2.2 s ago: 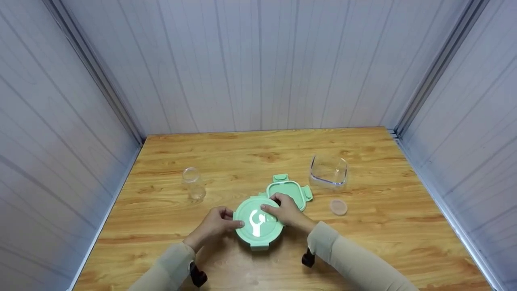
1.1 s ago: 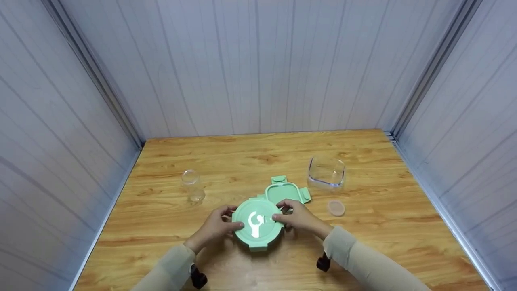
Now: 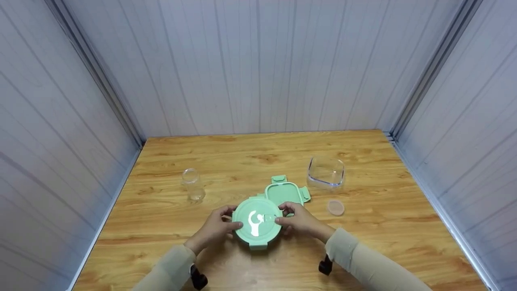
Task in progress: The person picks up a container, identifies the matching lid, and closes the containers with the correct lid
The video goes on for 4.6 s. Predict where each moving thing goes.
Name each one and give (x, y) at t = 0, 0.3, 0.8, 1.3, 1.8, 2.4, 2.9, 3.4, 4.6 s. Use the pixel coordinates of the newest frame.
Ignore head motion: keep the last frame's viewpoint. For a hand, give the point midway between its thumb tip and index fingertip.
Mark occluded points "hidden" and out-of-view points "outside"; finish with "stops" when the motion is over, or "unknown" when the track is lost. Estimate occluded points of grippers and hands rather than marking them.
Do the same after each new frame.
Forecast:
round container with green lid: (258, 222) (257, 222) (256, 221) (254, 210) (252, 200) (250, 187) (247, 178) (245, 173) (240, 174)
left hand: (240, 214) (240, 213) (238, 212) (235, 202) (232, 191) (229, 179) (225, 171) (224, 167) (220, 169)
right hand: (273, 214) (273, 213) (272, 212) (271, 202) (269, 193) (266, 180) (262, 172) (261, 166) (256, 168)

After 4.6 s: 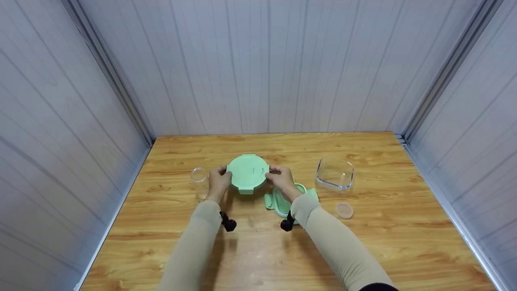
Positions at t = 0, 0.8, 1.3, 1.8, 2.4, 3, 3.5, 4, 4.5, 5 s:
right hand: (264, 169) (264, 171) (269, 174) (278, 174) (284, 176) (294, 175) (302, 174) (313, 172) (323, 169) (335, 170)

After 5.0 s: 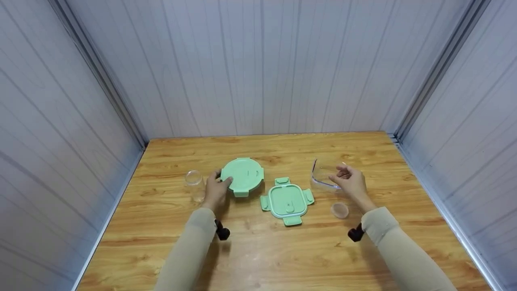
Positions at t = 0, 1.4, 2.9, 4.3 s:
left hand: (223, 172) (223, 172) (222, 170) (234, 163)
right hand: (330, 170) (342, 172) (342, 174) (344, 170)

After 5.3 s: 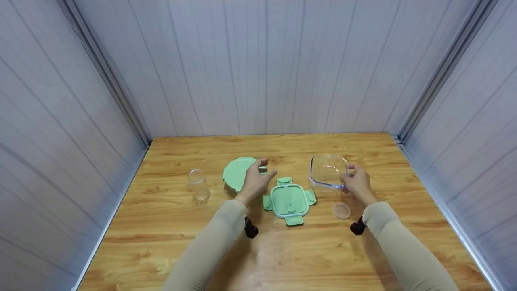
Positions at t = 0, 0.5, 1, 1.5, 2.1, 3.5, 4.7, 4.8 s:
square glass container: (329, 173) (324, 174) (321, 176) (318, 177) (314, 178) (301, 184) (291, 198) (291, 198)
left hand: (270, 162) (284, 167) (292, 168) (299, 169) (297, 173) (284, 178) (272, 192) (271, 193)
right hand: (341, 171) (338, 172) (334, 173) (330, 173) (326, 175) (314, 180) (305, 193) (305, 194)

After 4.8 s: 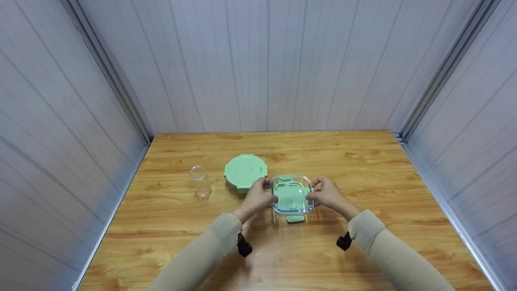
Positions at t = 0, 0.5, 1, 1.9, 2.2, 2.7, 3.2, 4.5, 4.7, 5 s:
square glass container: (292, 196) (287, 202) (281, 213) (271, 226) stops
left hand: (272, 190) (266, 198) (262, 205) (251, 221) stops
right hand: (306, 191) (300, 200) (295, 207) (286, 220) (285, 221) (288, 215) (303, 197) (305, 188) stops

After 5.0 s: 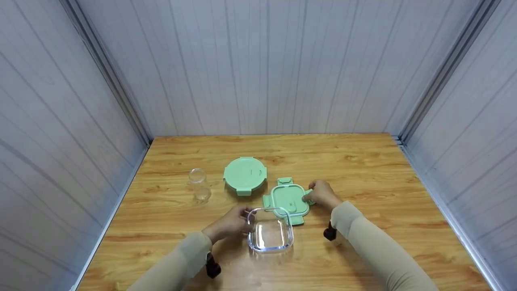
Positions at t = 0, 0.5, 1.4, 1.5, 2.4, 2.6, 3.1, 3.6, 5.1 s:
square green lid: (290, 200) (290, 200) (293, 200) (294, 199) (303, 188) (303, 186) (303, 181) (301, 177) (289, 178)
left hand: (252, 222) (253, 221) (253, 221) (253, 221) (256, 218) (255, 215) (256, 201) (259, 184) (268, 174)
right hand: (303, 192) (303, 195) (304, 192) (305, 190) (316, 179) (316, 177) (317, 172) (315, 168) (303, 170)

